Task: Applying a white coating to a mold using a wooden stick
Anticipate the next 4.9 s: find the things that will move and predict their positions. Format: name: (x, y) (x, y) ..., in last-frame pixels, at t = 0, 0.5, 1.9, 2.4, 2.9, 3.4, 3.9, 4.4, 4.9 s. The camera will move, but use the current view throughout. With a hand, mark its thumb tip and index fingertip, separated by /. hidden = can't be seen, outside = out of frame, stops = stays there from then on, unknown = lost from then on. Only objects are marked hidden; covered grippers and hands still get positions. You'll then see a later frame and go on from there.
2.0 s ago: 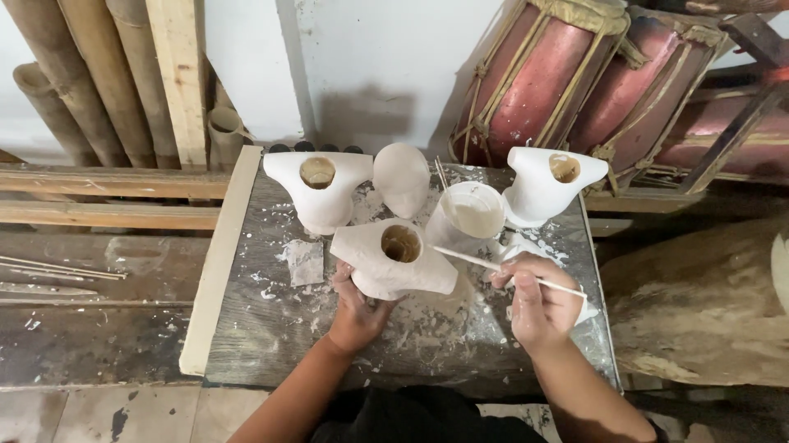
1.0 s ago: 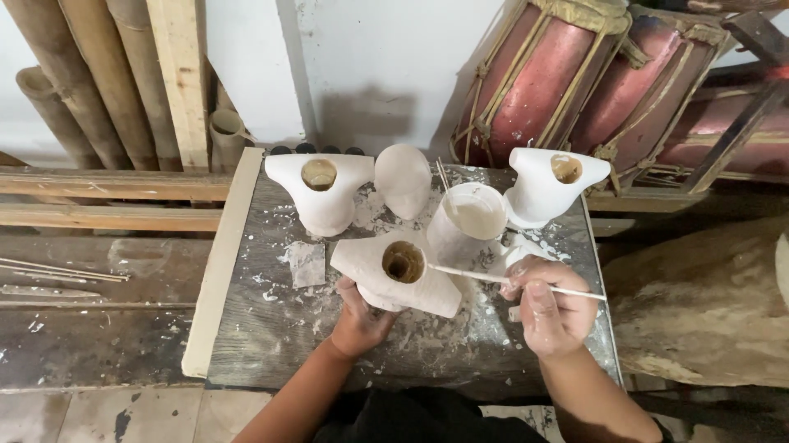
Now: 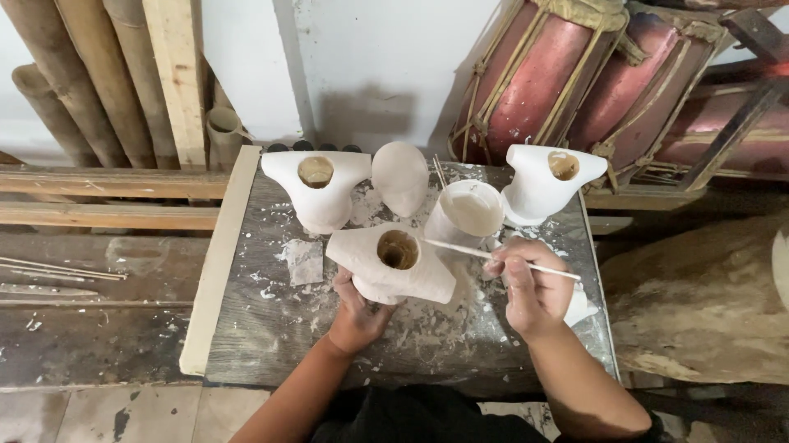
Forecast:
thin white-coated wooden stick: (502, 258) (512, 278) (508, 231) (522, 238) (513, 274) (515, 269) (509, 254) (499, 243) (500, 244)
right hand: (512, 263)/(494, 263) (532, 282)/(510, 286) (499, 233)/(494, 227) (576, 229)/(551, 238) (567, 272)/(541, 277) (565, 269)/(541, 273) (550, 256)/(528, 259) (540, 242)/(520, 249) (541, 245)/(519, 250)

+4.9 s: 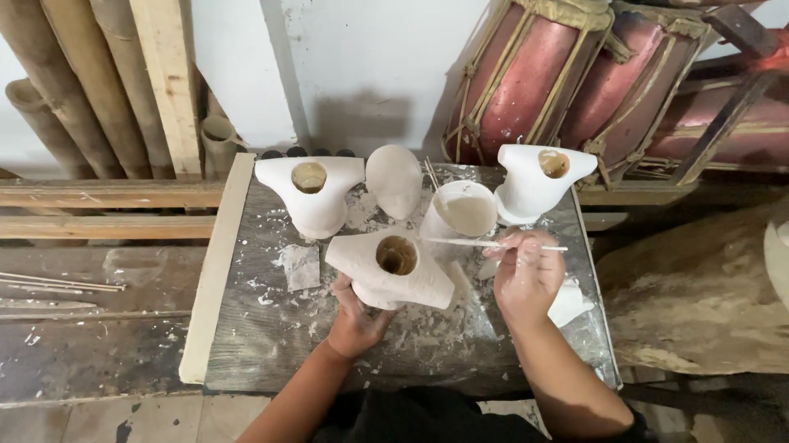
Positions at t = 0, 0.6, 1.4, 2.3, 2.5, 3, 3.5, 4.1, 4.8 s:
off-white torso-shaped mold: (388, 271) (384, 271) (388, 260) (388, 251) (388, 244) stops
thin white-coated wooden stick: (494, 244) (503, 262) (501, 302) (488, 292) (466, 299) (483, 285) (466, 287) (466, 287) (454, 287)
right hand: (534, 243)/(513, 249) (545, 263)/(526, 270) (537, 317)/(525, 311) (511, 321)/(489, 306) (484, 320)/(467, 306) (502, 297)/(483, 294) (483, 305)/(465, 296) (485, 302)/(466, 292) (456, 289)/(454, 291)

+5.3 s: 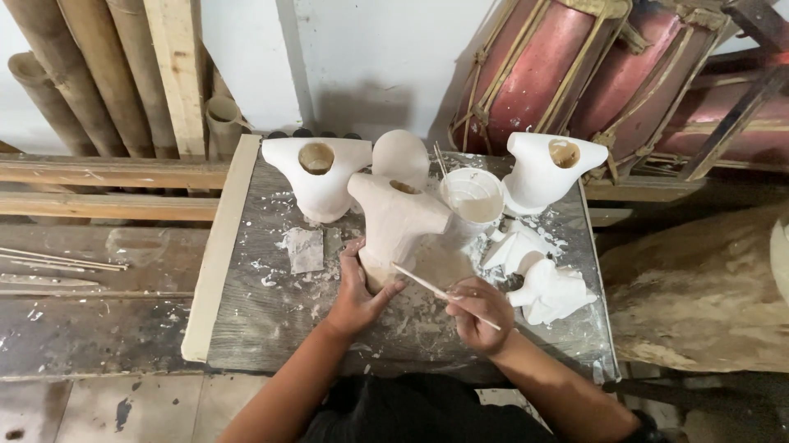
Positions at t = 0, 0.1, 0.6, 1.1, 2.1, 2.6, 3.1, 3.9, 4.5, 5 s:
thin white-coated wooden stick: (446, 297) (459, 282) (468, 276) (467, 273) (450, 292) (458, 292) (452, 285) (438, 292) (455, 257) (464, 269)
right hand: (446, 306)/(448, 300) (458, 290)/(459, 285) (468, 286)/(468, 279) (468, 287)/(466, 279) (451, 310)/(450, 303) (456, 305)/(455, 297) (455, 300)/(453, 291) (442, 302)/(433, 295) (456, 269)/(446, 259) (462, 288)/(454, 278)

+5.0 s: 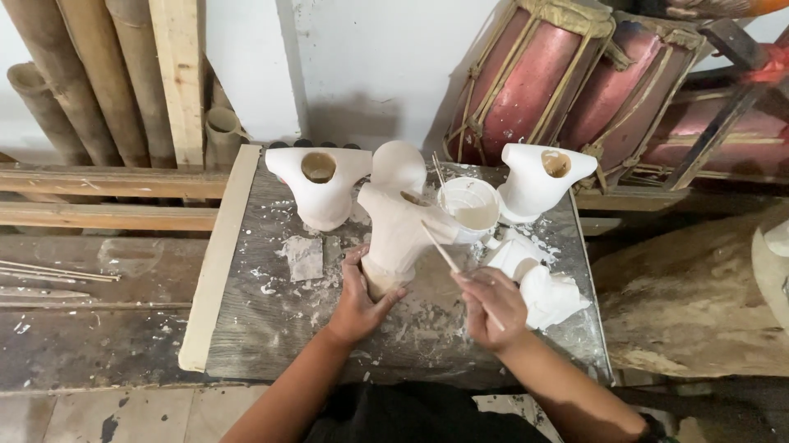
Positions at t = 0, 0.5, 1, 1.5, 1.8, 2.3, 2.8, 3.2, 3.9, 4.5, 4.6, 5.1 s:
off-white torso-shaped mold: (399, 237) (394, 234) (389, 235) (395, 235) (394, 236) (395, 238) (397, 237) (403, 238) (455, 229) (436, 205) (431, 207) (419, 219)
thin white-coated wooden stick: (462, 276) (449, 297) (447, 304) (482, 281) (453, 300) (523, 264) (499, 207) (477, 204) hidden hidden hidden (485, 203)
left hand: (412, 295)/(376, 257) (414, 295)/(376, 256) (411, 294)/(373, 257) (401, 291)/(365, 253) (401, 291)/(367, 250) (409, 304)/(376, 261) (405, 295)/(369, 255) (412, 300)/(377, 263) (429, 292)/(420, 240) (450, 275)/(389, 230) (440, 273)/(378, 231) (417, 289)/(365, 236)
right hand: (461, 293)/(453, 284) (455, 306)/(445, 300) (451, 311)/(443, 307) (491, 292)/(482, 287) (455, 312)/(445, 303) (541, 281)/(544, 270) (490, 206)/(490, 204) (464, 217)/(467, 215) (468, 218)/(466, 206) (486, 207)/(489, 212) (478, 212)/(481, 214) (486, 205)/(460, 207)

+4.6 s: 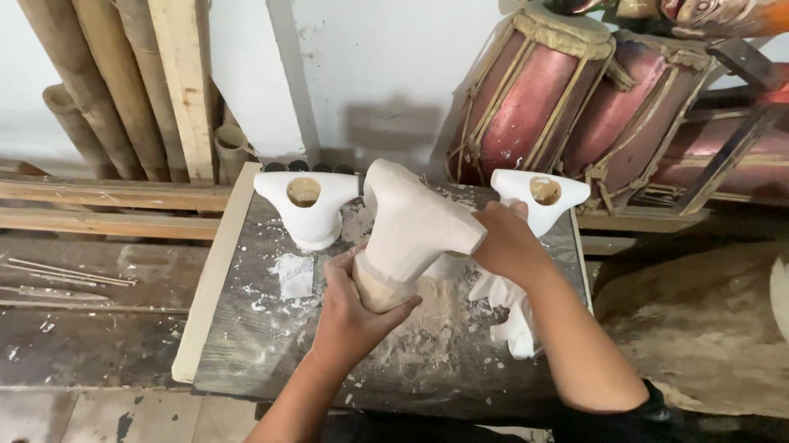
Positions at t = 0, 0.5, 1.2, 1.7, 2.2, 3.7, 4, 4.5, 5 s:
off-white torso-shaped mold: (409, 235) (398, 247) (384, 256) (378, 270) (379, 272) (387, 245) stops
thin white-coated wooden stick: hidden (469, 230) (531, 216) (478, 238) (490, 232) (449, 295) (463, 286) (434, 316) (445, 300)
left hand: (416, 303)/(356, 258) (393, 317)/(345, 263) (391, 318)/(347, 281) (383, 332)/(337, 294) (380, 331)/(336, 289) (397, 305)/(342, 265) stops
right hand: (462, 238)/(468, 239) (469, 231)/(444, 232) (579, 209)/(568, 215) (476, 237)/(471, 237) (496, 223)/(503, 234) (455, 309)/(451, 308) (472, 294)/(463, 287) (441, 327)/(434, 322) (453, 308)/(445, 306)

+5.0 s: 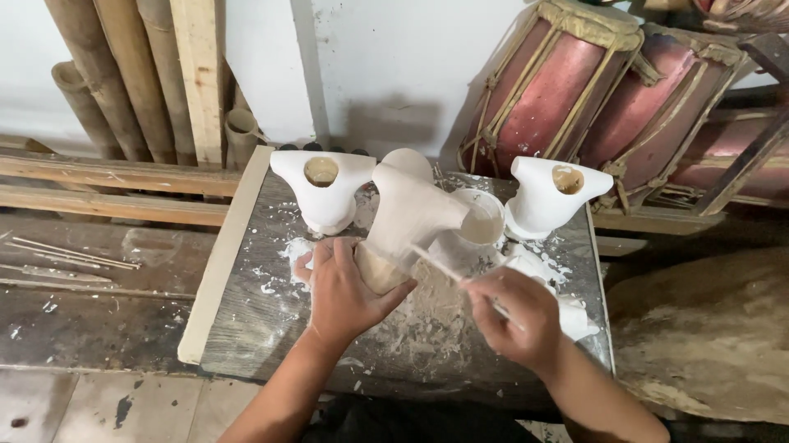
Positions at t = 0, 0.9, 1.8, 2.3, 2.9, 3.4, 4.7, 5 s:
thin white-coated wooden stick: (466, 285) (471, 278) (484, 282) (486, 256) (472, 249) (471, 260) (495, 285) (502, 275)
right hand: (473, 294)/(465, 291) (479, 289)/(472, 289) (492, 291)/(480, 283) (491, 272)/(491, 269) (489, 261)/(488, 272) (485, 274)/(475, 284) (503, 297)/(496, 290) (512, 287)/(501, 278)

